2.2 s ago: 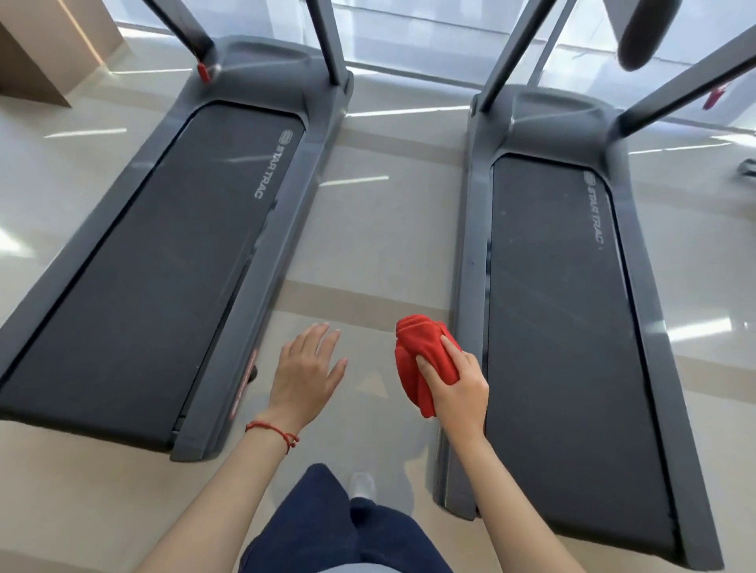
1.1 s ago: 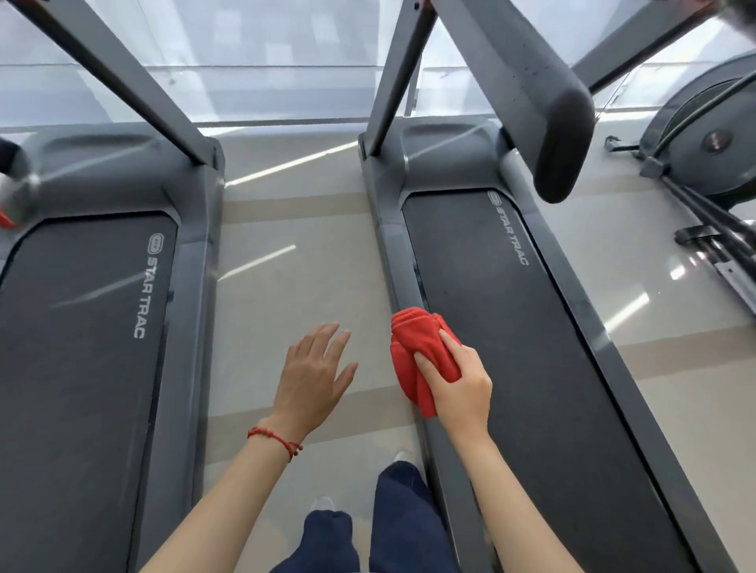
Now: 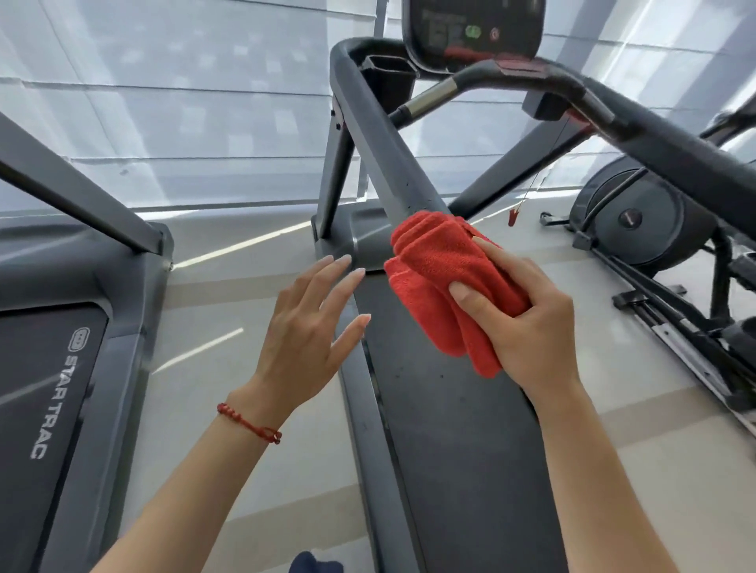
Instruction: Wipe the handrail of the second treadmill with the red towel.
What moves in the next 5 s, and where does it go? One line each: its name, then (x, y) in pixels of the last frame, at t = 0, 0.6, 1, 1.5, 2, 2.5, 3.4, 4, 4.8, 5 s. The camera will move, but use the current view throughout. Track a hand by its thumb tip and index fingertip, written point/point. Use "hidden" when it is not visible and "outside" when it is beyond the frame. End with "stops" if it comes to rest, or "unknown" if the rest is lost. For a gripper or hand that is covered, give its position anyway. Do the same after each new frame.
folded red towel: (450, 287) (440, 211) (428, 181) (419, 171) (407, 154) (398, 143) (384, 119) (378, 109) (365, 86) (364, 86)
left hand: (365, 303)/(355, 269) (420, 267)/(409, 238) (450, 252)/(445, 226) (456, 244)/(453, 223) (454, 210)/(450, 205) (443, 198)/(445, 194) (413, 166)/(420, 160) (397, 142)/(404, 144) (381, 121)/(387, 120) (380, 121)/(387, 119)
right hand: (455, 284)/(472, 234) (440, 210)/(436, 174) (434, 187)/(424, 152) (424, 179)/(413, 144) (410, 160)/(401, 130) (401, 149)/(393, 120) (387, 119)/(383, 97) (378, 110)/(374, 88) (368, 84)/(366, 68) (365, 84)/(364, 67)

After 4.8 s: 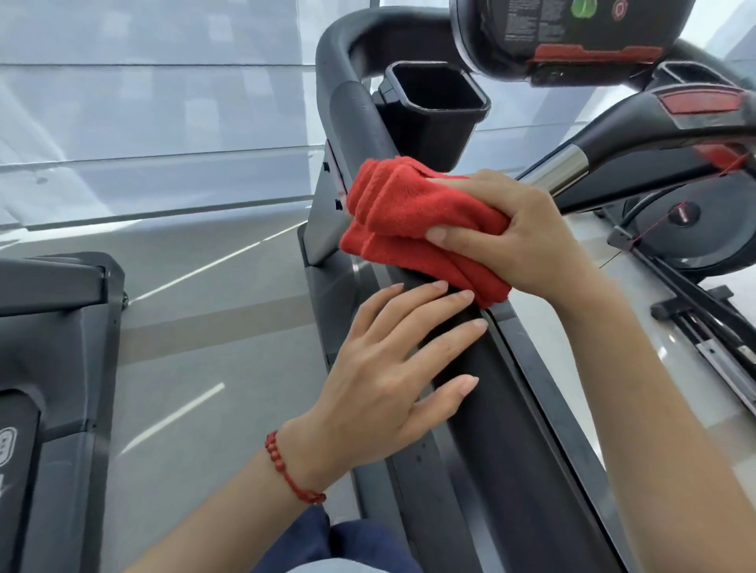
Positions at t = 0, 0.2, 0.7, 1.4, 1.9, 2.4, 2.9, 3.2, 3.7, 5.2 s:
folded red towel: (419, 225) (415, 221) (394, 174) (381, 130) (374, 115) (368, 101) (404, 72) (395, 76) (423, 89) (463, 89)
left hand: (472, 351)/(474, 314) (468, 349)/(475, 313) (451, 300)/(460, 276) (408, 208)/(418, 201) (392, 198)/(409, 191) (384, 182)/(403, 179) (377, 139)/(391, 133) (371, 120)/(379, 116) (380, 108)/(389, 118) (377, 109)/(386, 110)
right hand: (427, 228)/(420, 175) (419, 223)/(412, 169) (397, 174)/(397, 125) (380, 127)/(382, 88) (372, 109)/(381, 85) (364, 98)/(371, 70) (398, 69)/(418, 36) (386, 63)/(406, 39) (420, 81)/(441, 60) (455, 74)/(468, 58)

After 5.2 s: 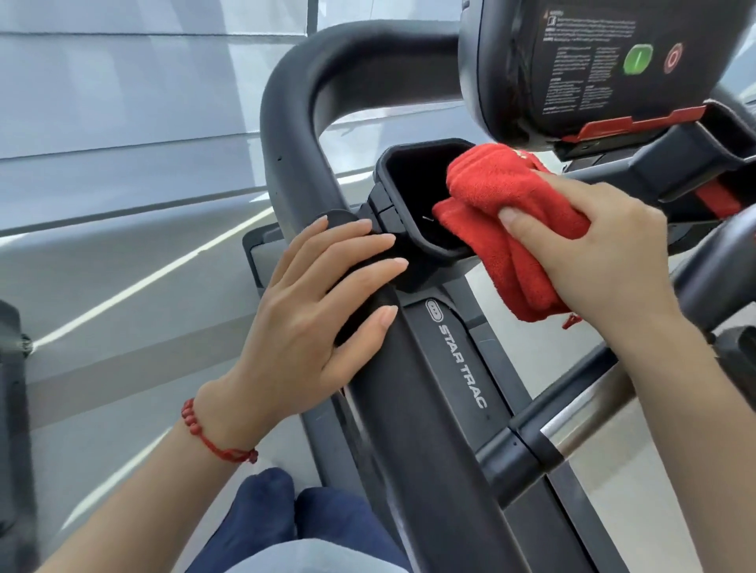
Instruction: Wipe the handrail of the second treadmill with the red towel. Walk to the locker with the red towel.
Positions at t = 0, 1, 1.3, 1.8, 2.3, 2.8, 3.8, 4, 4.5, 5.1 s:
folded red towel: (508, 222) (80, 458) (61, 531) outside outside outside outside outside hidden hidden
left hand: (388, 283)/(395, 258) outside outside outside/(123, 528) outside/(224, 556) outside outside outside unknown
right hand: (502, 207)/(511, 167) (40, 457)/(99, 365) (47, 530)/(105, 464) outside/(243, 555) outside outside outside unknown

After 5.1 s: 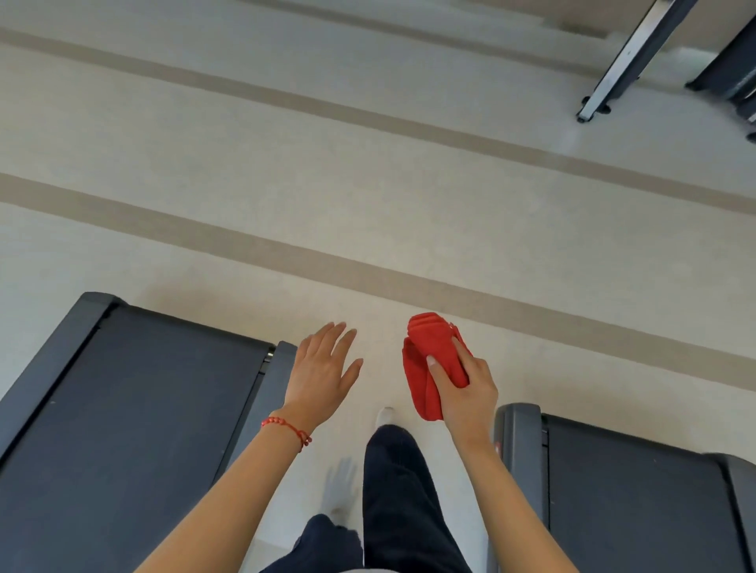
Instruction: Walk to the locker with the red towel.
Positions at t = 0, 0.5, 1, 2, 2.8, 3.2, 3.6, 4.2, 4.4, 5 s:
folded red towel: (432, 360) (429, 215) (353, 106) (186, 31) outside outside outside outside outside outside
left hand: (360, 346)/(348, 346) (363, 211)/(349, 228) (299, 109)/(291, 131) (150, 52)/(148, 80) outside outside outside outside outside outside
right hand: (433, 356)/(456, 332) (428, 210)/(443, 193) (351, 102)/(365, 88) (182, 27)/(177, 15) outside outside outside outside outside outside

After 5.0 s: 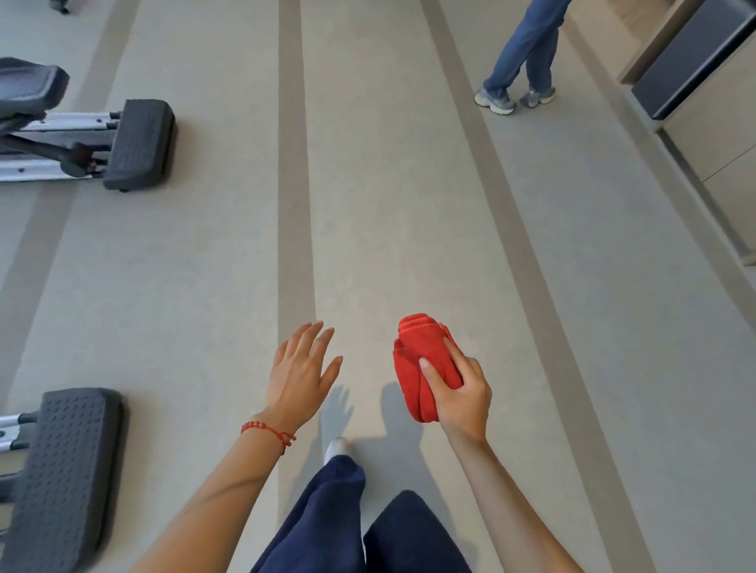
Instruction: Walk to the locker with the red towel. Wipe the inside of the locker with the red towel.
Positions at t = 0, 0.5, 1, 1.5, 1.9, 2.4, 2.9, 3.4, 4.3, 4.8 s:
folded red towel: (423, 362) (440, 223) (462, 131) (495, 88) (559, 97) (636, 98) (721, 78) outside outside outside
left hand: (341, 353)/(326, 340) (379, 213)/(368, 212) (416, 107)/(403, 125) (460, 61)/(451, 76) (535, 62)/(522, 81) (620, 58)/(605, 77) (704, 43)/(685, 64) outside outside outside
right hand: (424, 359)/(446, 333) (441, 218)/(458, 205) (463, 126)/(479, 119) (498, 82)/(514, 86) (564, 93)/(585, 99) (642, 93)/(660, 102) (729, 71)/(743, 83) outside outside outside

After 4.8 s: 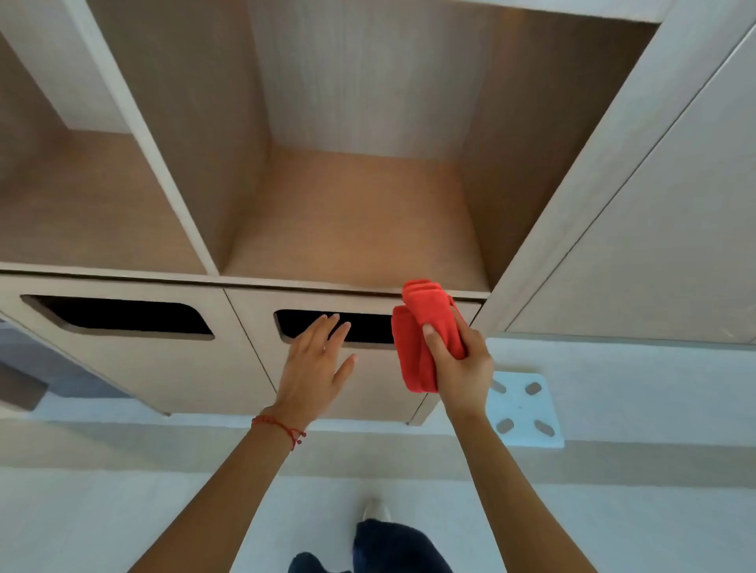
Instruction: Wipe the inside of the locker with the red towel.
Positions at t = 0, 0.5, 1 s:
folded red towel: (425, 332) (414, 253) (412, 239)
left hand: (352, 352)/(341, 333) (359, 275)/(349, 265) (360, 258)/(350, 253)
right hand: (427, 326)/(447, 305) (413, 247)/(436, 231) (409, 228)/(432, 216)

